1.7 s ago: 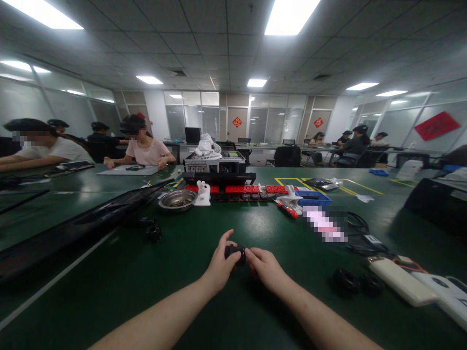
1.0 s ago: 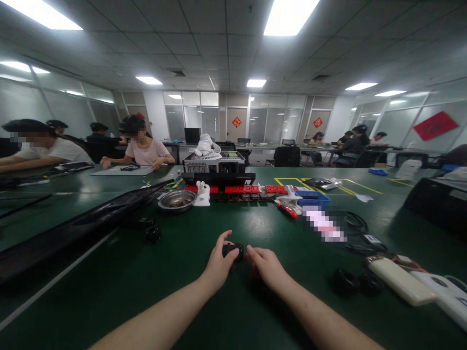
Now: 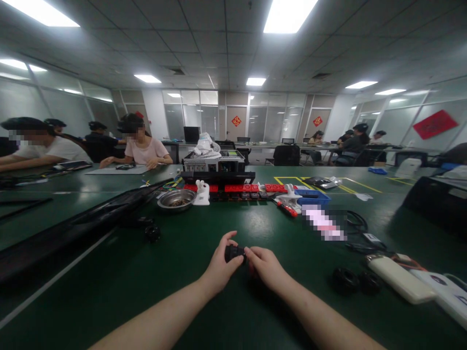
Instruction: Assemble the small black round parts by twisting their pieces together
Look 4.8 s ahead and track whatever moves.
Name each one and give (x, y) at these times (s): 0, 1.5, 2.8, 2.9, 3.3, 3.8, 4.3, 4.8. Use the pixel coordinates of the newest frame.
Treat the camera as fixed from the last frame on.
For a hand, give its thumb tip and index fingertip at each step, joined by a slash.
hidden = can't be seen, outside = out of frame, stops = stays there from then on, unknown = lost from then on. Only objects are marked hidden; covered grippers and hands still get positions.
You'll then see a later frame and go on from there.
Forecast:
left hand: (240, 256)/(236, 234) (238, 246)/(238, 240) (237, 247)/(235, 235) (235, 241)/(235, 236) (236, 247)/(234, 236) (237, 243)/(236, 235) (241, 254)/(237, 234) (237, 243)/(237, 236)
right hand: (245, 247)/(247, 264) (239, 260)/(240, 250) (242, 257)/(240, 256) (242, 261)/(238, 247) (244, 249)/(245, 260) (243, 259)/(241, 250) (245, 248)/(249, 266) (242, 258)/(244, 264)

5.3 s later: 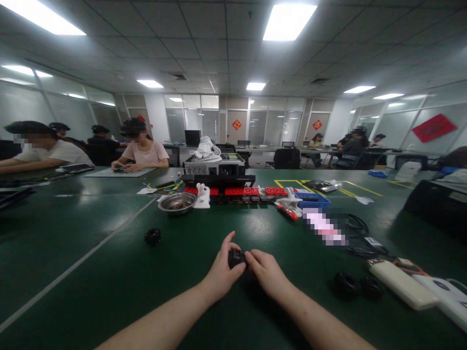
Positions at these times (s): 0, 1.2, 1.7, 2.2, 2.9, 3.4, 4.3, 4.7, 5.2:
left hand: (242, 262)/(235, 233) (239, 245)/(234, 238) (239, 254)/(234, 243) (234, 242)/(240, 250) (245, 254)/(239, 249) (240, 246)/(238, 247) (240, 249)/(237, 245) (240, 252)/(238, 243) (237, 247)/(236, 245)
right hand: (245, 252)/(248, 268) (246, 264)/(239, 243) (247, 250)/(246, 264) (247, 262)/(243, 244) (246, 251)/(247, 265) (243, 265)/(242, 244) (246, 253)/(246, 246) (244, 259)/(243, 255) (244, 255)/(245, 251)

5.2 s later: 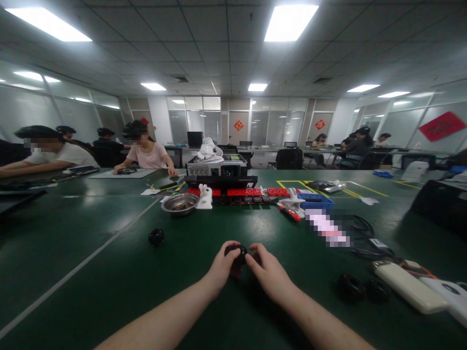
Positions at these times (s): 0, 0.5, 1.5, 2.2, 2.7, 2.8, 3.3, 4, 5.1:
right hand: (246, 256)/(247, 251) (246, 263)/(242, 247) (250, 263)/(240, 244) (247, 261)/(244, 250) (248, 255)/(247, 248) (250, 250)/(248, 263) (245, 270)/(244, 255) (245, 258)/(246, 265) (246, 271)/(244, 255)

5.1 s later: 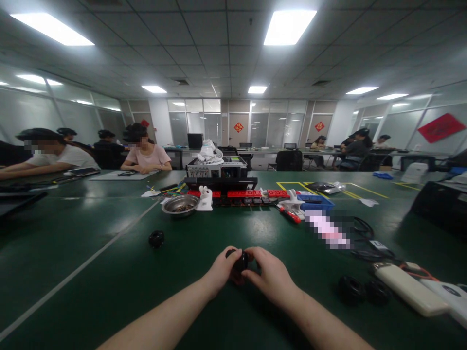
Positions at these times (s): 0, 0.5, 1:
left hand: (243, 248)/(241, 255) (238, 258)/(240, 249) (241, 252)/(239, 251)
right hand: (246, 273)/(245, 257) (244, 266)/(248, 266) (248, 257)/(250, 263)

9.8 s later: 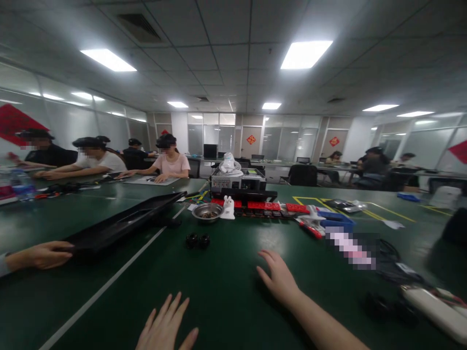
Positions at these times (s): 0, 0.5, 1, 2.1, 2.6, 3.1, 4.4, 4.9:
small black round part: (377, 305) (377, 305) hidden (270, 246) (273, 249) (272, 252) (271, 248) (270, 252)
left hand: (197, 329)/(189, 300) (187, 333)/(185, 304) (194, 331)/(186, 303) (268, 240)/(269, 240) (269, 238)/(273, 240) (276, 251)/(273, 236) (273, 245)/(269, 237) (268, 239)/(268, 253)
right hand: (261, 265)/(259, 252) (397, 308)/(399, 292) unknown

